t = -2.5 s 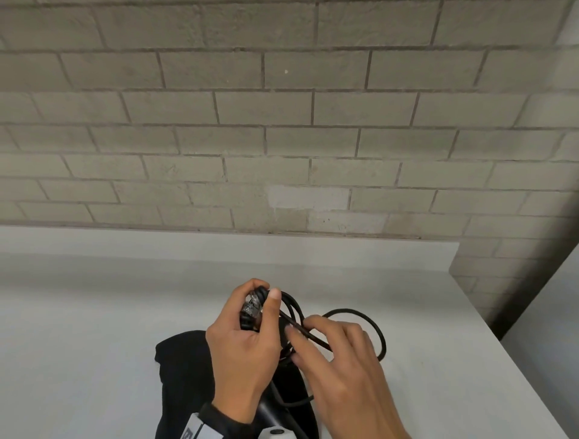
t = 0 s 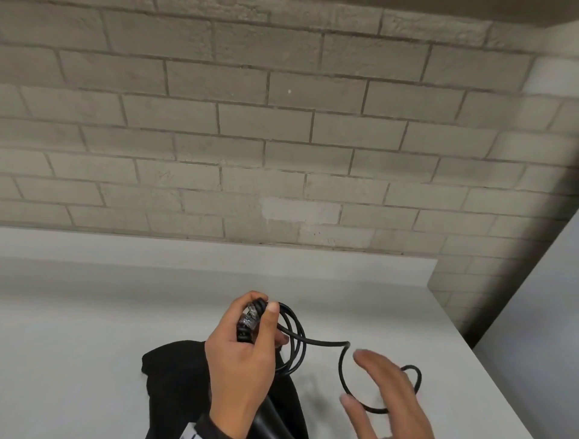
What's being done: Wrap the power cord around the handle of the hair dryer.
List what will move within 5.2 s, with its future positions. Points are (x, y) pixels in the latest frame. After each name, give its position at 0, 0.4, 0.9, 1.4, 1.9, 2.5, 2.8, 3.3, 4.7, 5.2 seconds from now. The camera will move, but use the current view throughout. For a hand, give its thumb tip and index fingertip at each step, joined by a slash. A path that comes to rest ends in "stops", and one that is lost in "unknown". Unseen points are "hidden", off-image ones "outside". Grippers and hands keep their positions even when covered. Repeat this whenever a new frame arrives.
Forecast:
black hair dryer power cord: (288, 337) (282, 337) (288, 351) (289, 346) (290, 341) (295, 350) (301, 346) (305, 351) (306, 342) (299, 348)
left hand: (274, 309)/(271, 300) (279, 312)/(274, 305) (292, 338)/(289, 321) (277, 321)/(281, 313) (281, 314)/(284, 313) (288, 320)/(290, 312) (299, 334)/(293, 318) (298, 321)/(292, 315) (298, 315)/(293, 308) (290, 309)/(287, 307)
right hand: (341, 399)/(344, 357) (317, 325)/(312, 323) (292, 297)/(292, 303) (278, 378)/(283, 371) (284, 360)/(291, 339) (305, 351)/(301, 369) (305, 366)/(303, 366) (340, 352)/(323, 362) (404, 417)/(422, 416) (338, 424)/(363, 360)

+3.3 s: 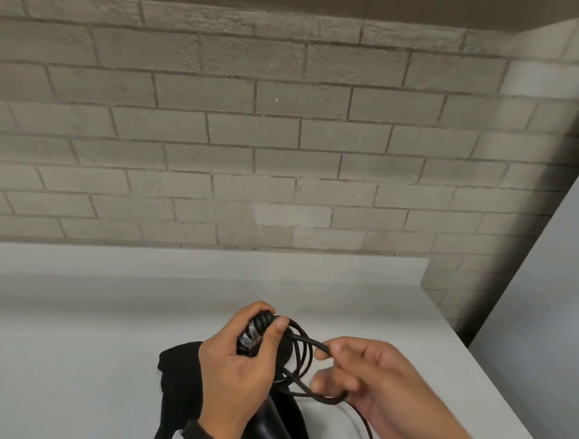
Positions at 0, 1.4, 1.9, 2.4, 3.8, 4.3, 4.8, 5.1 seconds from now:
black hair dryer power cord: (295, 351) (296, 342) (290, 349) (300, 349) (289, 338) (282, 338) (270, 338) (275, 343)
left hand: (287, 322)/(281, 317) (288, 316)/(283, 310) (280, 311)/(277, 309) (289, 310)/(284, 308) (277, 305)/(272, 303) (263, 301)/(258, 301) (264, 309)/(258, 305) (285, 326)/(269, 309)
right hand: (329, 350)/(313, 361) (389, 410)/(411, 410) (328, 421)/(355, 359) (328, 355)/(316, 338) (280, 408)/(269, 399) outside (292, 367)/(287, 351) (292, 314)/(290, 306)

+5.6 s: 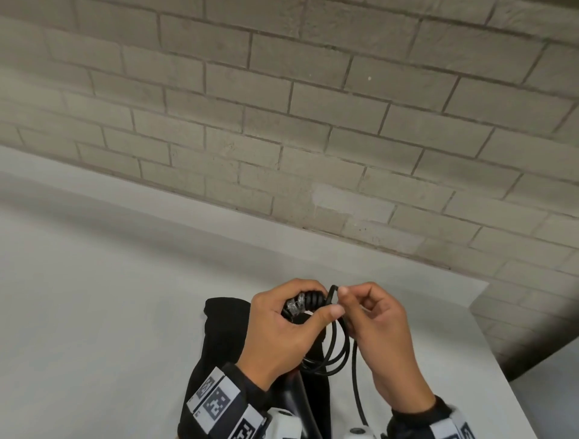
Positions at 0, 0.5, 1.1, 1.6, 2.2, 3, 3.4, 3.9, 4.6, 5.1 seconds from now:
black hair dryer power cord: (330, 330) (331, 321) (323, 304) (333, 320) (345, 316) (342, 315) (345, 317) (340, 301) (327, 302) (347, 317)
left hand: (339, 306)/(330, 296) (340, 292)/(331, 291) (322, 274)/(319, 280) (328, 280)/(325, 279) (337, 288)/(337, 282) (323, 281)/(322, 272) (333, 284)/(332, 279) (338, 286)/(337, 280) (304, 265)/(305, 261) (335, 283)/(333, 274)
right hand: (340, 290)/(340, 300) (319, 337)/(319, 335) (319, 333)/(320, 321) (371, 294)/(375, 325) (376, 370)/(345, 348) (500, 375)/(456, 366) (446, 366)/(460, 362) (350, 350)/(330, 332) (398, 422)/(402, 425) (371, 437)/(354, 399)

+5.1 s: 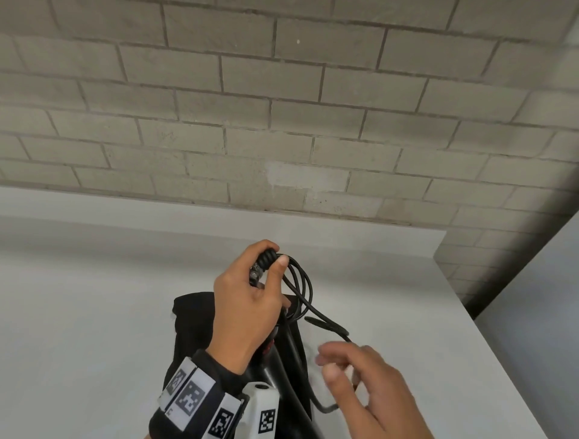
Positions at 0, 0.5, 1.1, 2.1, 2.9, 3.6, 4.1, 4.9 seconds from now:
black hair dryer power cord: (297, 290) (293, 297) (303, 296) (291, 306) (298, 289) (296, 273) (308, 285) (308, 288)
left hand: (284, 258)/(281, 250) (274, 260)/(273, 253) (288, 262)/(285, 254) (296, 291)/(288, 274) (294, 260)/(295, 260) (290, 253)/(286, 251) (301, 266)/(301, 250) (288, 259)/(288, 251)
right hand: (323, 400)/(312, 367) (383, 394)/(361, 377) (372, 393)/(373, 384) (297, 236)/(298, 236) (287, 314)/(281, 306) (294, 291)/(292, 306) (329, 269)/(325, 297) (397, 294)/(340, 279)

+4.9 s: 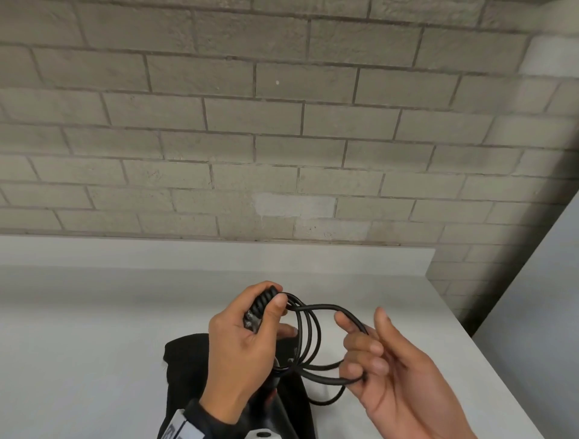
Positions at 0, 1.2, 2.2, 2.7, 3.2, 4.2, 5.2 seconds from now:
black hair dryer power cord: (304, 333) (291, 337) (303, 326) (304, 323) (306, 328) (287, 346) (258, 307)
left hand: (282, 301)/(281, 291) (270, 302)/(271, 299) (288, 298)/(285, 294) (288, 298)/(283, 291) (290, 300)/(285, 293) (285, 325)/(283, 310) (243, 286)/(255, 301)
right hand: (395, 341)/(336, 321) (428, 326)/(396, 320) (294, 400)/(287, 409) unknown

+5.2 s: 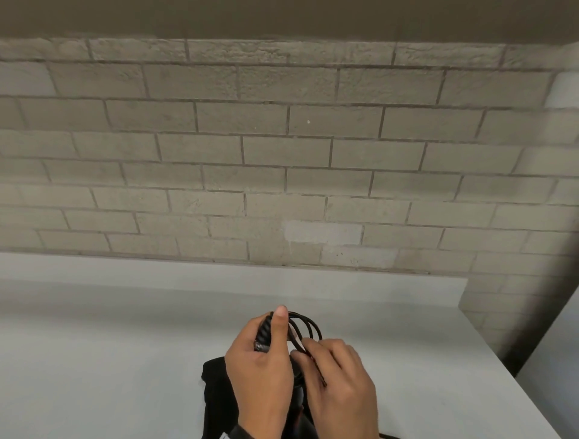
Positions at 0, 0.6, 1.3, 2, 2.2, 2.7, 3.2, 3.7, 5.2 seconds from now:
black hair dryer power cord: (295, 333) (301, 340) (323, 342) (300, 340) (305, 341) (302, 342) (318, 343) (311, 340) (316, 355)
left hand: (284, 312)/(293, 326) (290, 311)/(288, 296) (319, 328)/(314, 319) (281, 317)/(282, 310) (289, 320)/(288, 312) (288, 316)/(289, 313) (305, 319)/(306, 316) (296, 318)/(297, 311) (308, 335)/(305, 324)
right hand: (295, 352)/(299, 343) (314, 328)/(312, 353) (304, 409)/(311, 368) (420, 364)/(404, 362) (408, 367)/(419, 359) (326, 383)/(313, 390) (387, 379)/(377, 379) (417, 431)/outside (302, 380)/(305, 372)

